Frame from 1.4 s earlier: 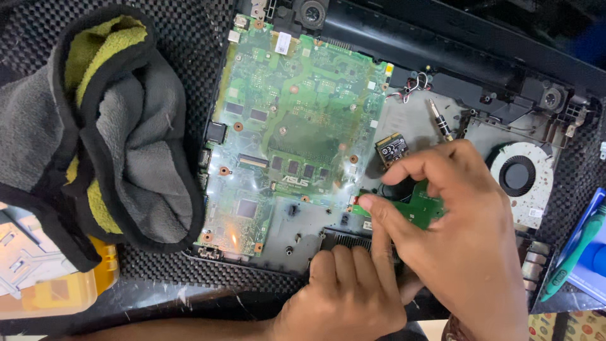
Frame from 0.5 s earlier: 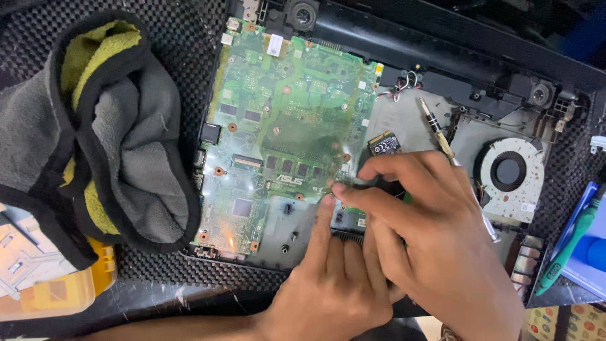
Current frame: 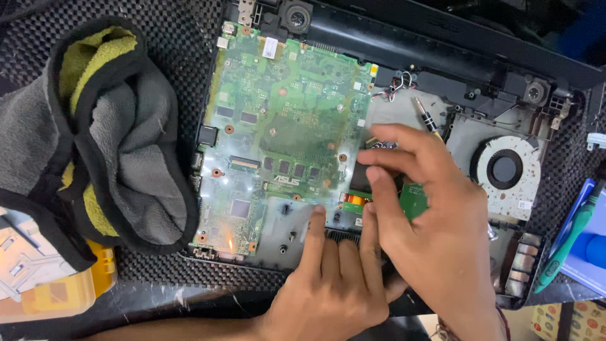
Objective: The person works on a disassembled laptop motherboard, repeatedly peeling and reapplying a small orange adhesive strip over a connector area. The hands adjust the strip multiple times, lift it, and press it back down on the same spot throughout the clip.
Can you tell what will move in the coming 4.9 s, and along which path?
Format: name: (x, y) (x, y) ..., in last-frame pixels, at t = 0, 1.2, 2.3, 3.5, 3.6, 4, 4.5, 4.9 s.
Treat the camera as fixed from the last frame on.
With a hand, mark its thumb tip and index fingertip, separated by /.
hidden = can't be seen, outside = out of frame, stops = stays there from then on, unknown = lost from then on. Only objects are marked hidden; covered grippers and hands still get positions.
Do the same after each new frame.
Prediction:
left hand: (419, 265)/(368, 210) (412, 270)/(356, 258) (413, 271)/(351, 272) (421, 279)/(351, 265) (421, 274)/(351, 269) (421, 279)/(366, 208) (421, 280)/(372, 206) (421, 281)/(370, 206)
right hand: (375, 170)/(374, 131) (363, 163)/(359, 144) (363, 210)/(368, 207) (358, 204)/(363, 206) (358, 200)/(362, 207) (352, 207)/(363, 179) (362, 197)/(366, 212) (354, 199)/(365, 215)

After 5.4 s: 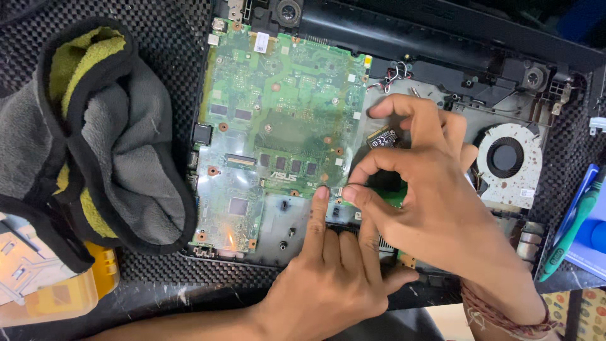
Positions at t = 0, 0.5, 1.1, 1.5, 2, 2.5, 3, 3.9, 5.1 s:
left hand: (424, 272)/(365, 200) (423, 272)/(366, 200) (424, 272)/(369, 201) (423, 270)/(371, 201) (421, 272)/(372, 204) (425, 276)/(360, 214) (423, 275)/(351, 261) (423, 278)/(357, 225) (344, 222)/(344, 129)
right hand: (345, 194)/(361, 203) (346, 191)/(358, 202) (349, 192)/(361, 203) (356, 189)/(360, 201) (354, 188)/(361, 202) (354, 195)/(359, 193) (350, 201)/(367, 203) (354, 200)/(361, 194) (354, 211)/(363, 187)

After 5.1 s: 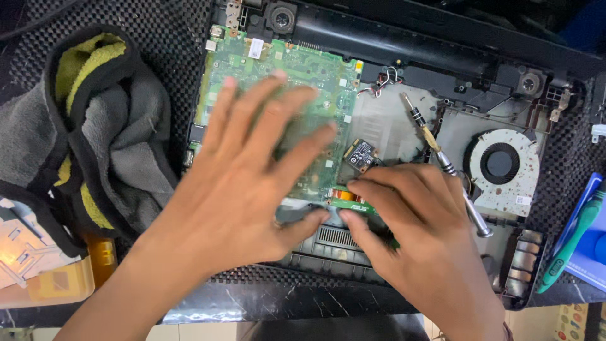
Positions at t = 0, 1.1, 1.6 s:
left hand: (331, 221)/(331, 130) (334, 181)/(306, 91) (326, 183)/(307, 89)
right hand: (342, 211)/(351, 188) (342, 210)/(346, 183) (346, 199)/(345, 191)

